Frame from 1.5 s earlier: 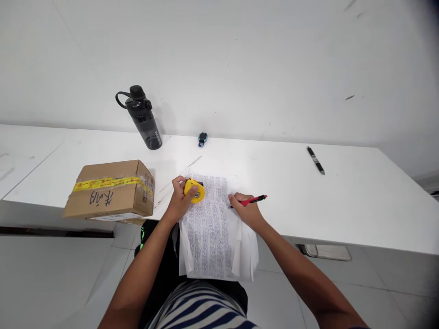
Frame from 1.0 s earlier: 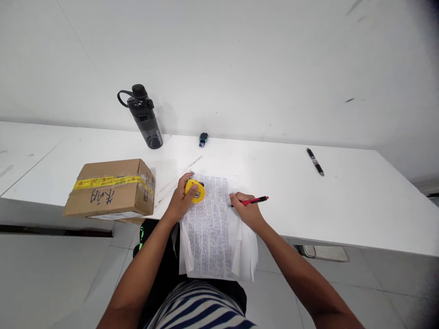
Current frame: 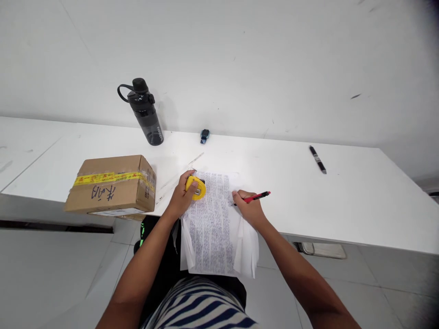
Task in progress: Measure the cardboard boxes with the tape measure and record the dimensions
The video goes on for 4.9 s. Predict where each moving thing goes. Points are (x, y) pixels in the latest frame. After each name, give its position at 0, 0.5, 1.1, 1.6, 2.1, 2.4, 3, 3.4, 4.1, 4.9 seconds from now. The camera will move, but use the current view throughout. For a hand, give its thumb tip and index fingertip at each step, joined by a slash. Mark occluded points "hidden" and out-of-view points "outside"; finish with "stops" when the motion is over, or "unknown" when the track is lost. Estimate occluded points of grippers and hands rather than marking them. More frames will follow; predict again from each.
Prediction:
yellow tape measure: (196, 188) (197, 188) (176, 235) (63, 271) (162, 177) (151, 173) (145, 238) (109, 234) (117, 228) (105, 182)
red pen: (252, 198) (252, 197) (204, 188) stops
cardboard box with yellow tape and shipping label: (112, 186) (112, 186) (112, 186) (112, 186) (112, 186) (112, 186) (112, 186) (112, 186) (103, 208) (103, 202)
left hand: (196, 183)/(194, 173) (198, 185)/(195, 174) (171, 266)/(170, 240) outside/(23, 263) (67, 191)/(73, 196) (80, 190)/(90, 189) (50, 156)/(72, 159) (115, 162)/(115, 170) (71, 166)/(92, 168) (75, 235)/(46, 206)
right hand: (233, 193)/(244, 205) (232, 192)/(245, 205) (184, 251)/(178, 198) (94, 260)/(51, 253) (162, 187)/(162, 168) (146, 184)/(146, 157) (111, 263)/(123, 221) (94, 252)/(97, 222) (119, 229)/(116, 205) (84, 202)/(102, 177)

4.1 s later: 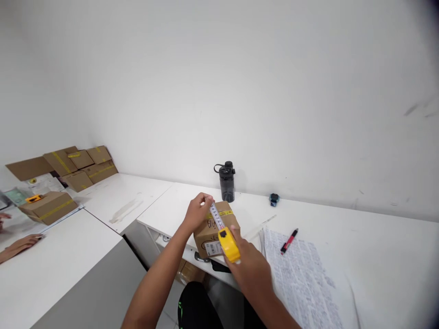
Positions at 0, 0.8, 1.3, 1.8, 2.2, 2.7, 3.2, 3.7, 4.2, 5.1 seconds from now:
yellow tape measure: (228, 245) (231, 208) (191, 207) (194, 207) (223, 203) (231, 203) (229, 203) (216, 205) (194, 209) (195, 201)
cardboard box with yellow tape and shipping label: (215, 229) (205, 229) (208, 235) (210, 234) (208, 226) (208, 225) (207, 227) (209, 229) (209, 235) (210, 228)
left hand: (212, 197)/(215, 201) (195, 244)/(181, 220) (191, 219)/(190, 210) (191, 220)/(184, 211) (191, 219)/(187, 209) (190, 219)/(187, 209) (190, 219)/(186, 209) (190, 221)/(187, 210) (189, 222)/(182, 211) (191, 219)/(186, 209)
right hand: (227, 248)/(230, 227) (223, 217)/(224, 206) (187, 215)/(188, 207) (191, 217)/(193, 208) (221, 212)/(223, 204) (230, 211)/(230, 203) (228, 210)/(228, 203) (213, 213)/(214, 205) (191, 218)/(193, 210) (235, 196)/(232, 186)

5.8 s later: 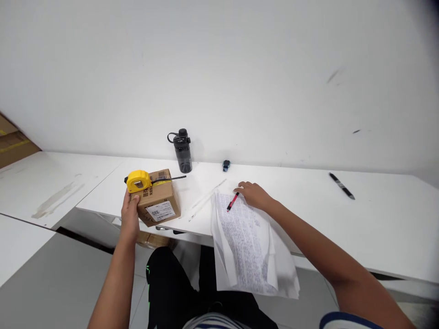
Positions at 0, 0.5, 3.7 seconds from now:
red pen: (233, 200) (233, 200) (289, 220)
cardboard box with yellow tape and shipping label: (157, 198) (167, 193) (167, 193)
left hand: (138, 195)/(135, 186) (132, 195)/(116, 190) (241, 229)/(244, 215)
right hand: (248, 194)/(235, 192) (245, 195)/(237, 195) (258, 214)/(269, 228)

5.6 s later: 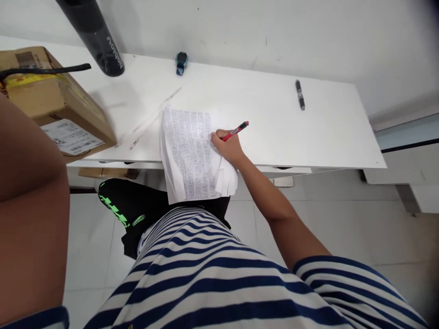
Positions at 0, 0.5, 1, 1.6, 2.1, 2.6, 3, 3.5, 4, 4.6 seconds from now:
red pen: (233, 133) (235, 130) (233, 133) (232, 134) (232, 133) (231, 134) (228, 149) (180, 163) stops
cardboard box with yellow tape and shipping label: (55, 105) (55, 105) (55, 105) (55, 105) (55, 105) (55, 105) (55, 105) (55, 105) (66, 151) (64, 147)
right hand: (212, 136)/(225, 144) (214, 137)/(227, 145) (212, 137)/(224, 145) (210, 136)/(225, 143) (209, 137)/(224, 144) (209, 136)/(224, 143) (206, 137)/(210, 143) (148, 114)/(145, 99) outside outside

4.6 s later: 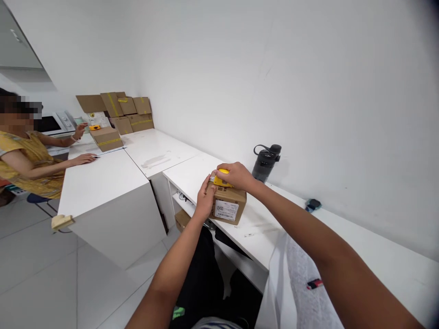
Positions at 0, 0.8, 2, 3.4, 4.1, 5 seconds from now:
yellow tape measure: (222, 177) (234, 176) (228, 166) (251, 195) (256, 178) (246, 198)
cardboard box with yellow tape and shipping label: (228, 202) (230, 199) (233, 199) (231, 203) (234, 202) (214, 201)
left hand: (214, 185)/(209, 174) (215, 184)/(213, 175) (225, 192)/(210, 184) (219, 182)/(222, 178) (217, 181)/(220, 178) (199, 187)/(205, 195)
right hand: (216, 171)/(216, 173) (226, 166)/(227, 170) (223, 172)/(230, 158) (243, 195)/(248, 183) (249, 182)/(259, 164) (250, 199)/(249, 193)

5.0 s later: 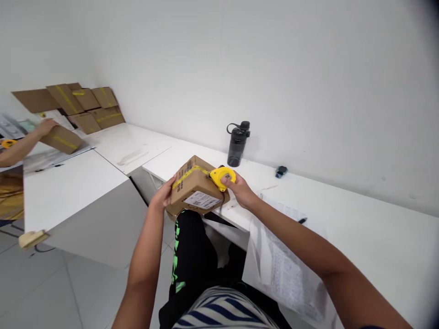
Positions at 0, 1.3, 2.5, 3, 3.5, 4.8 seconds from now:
yellow tape measure: (223, 177) (225, 166) (234, 160) (309, 194) (294, 189) (292, 189)
red pen: (300, 223) (300, 223) (300, 223) (300, 223) (302, 220) (350, 242)
cardboard box with yellow tape and shipping label: (196, 187) (221, 182) (214, 177) (214, 163) stops
left hand: (178, 176)/(186, 183) (206, 182)/(195, 169) (203, 170)/(189, 164) (312, 201)/(303, 180) (299, 196)/(291, 181) (295, 188)/(300, 182)
right hand: (224, 177)/(224, 172) (228, 170)/(217, 162) (228, 168)/(232, 142) (314, 199)/(328, 180) (314, 221)/(307, 217) (316, 227)/(327, 245)

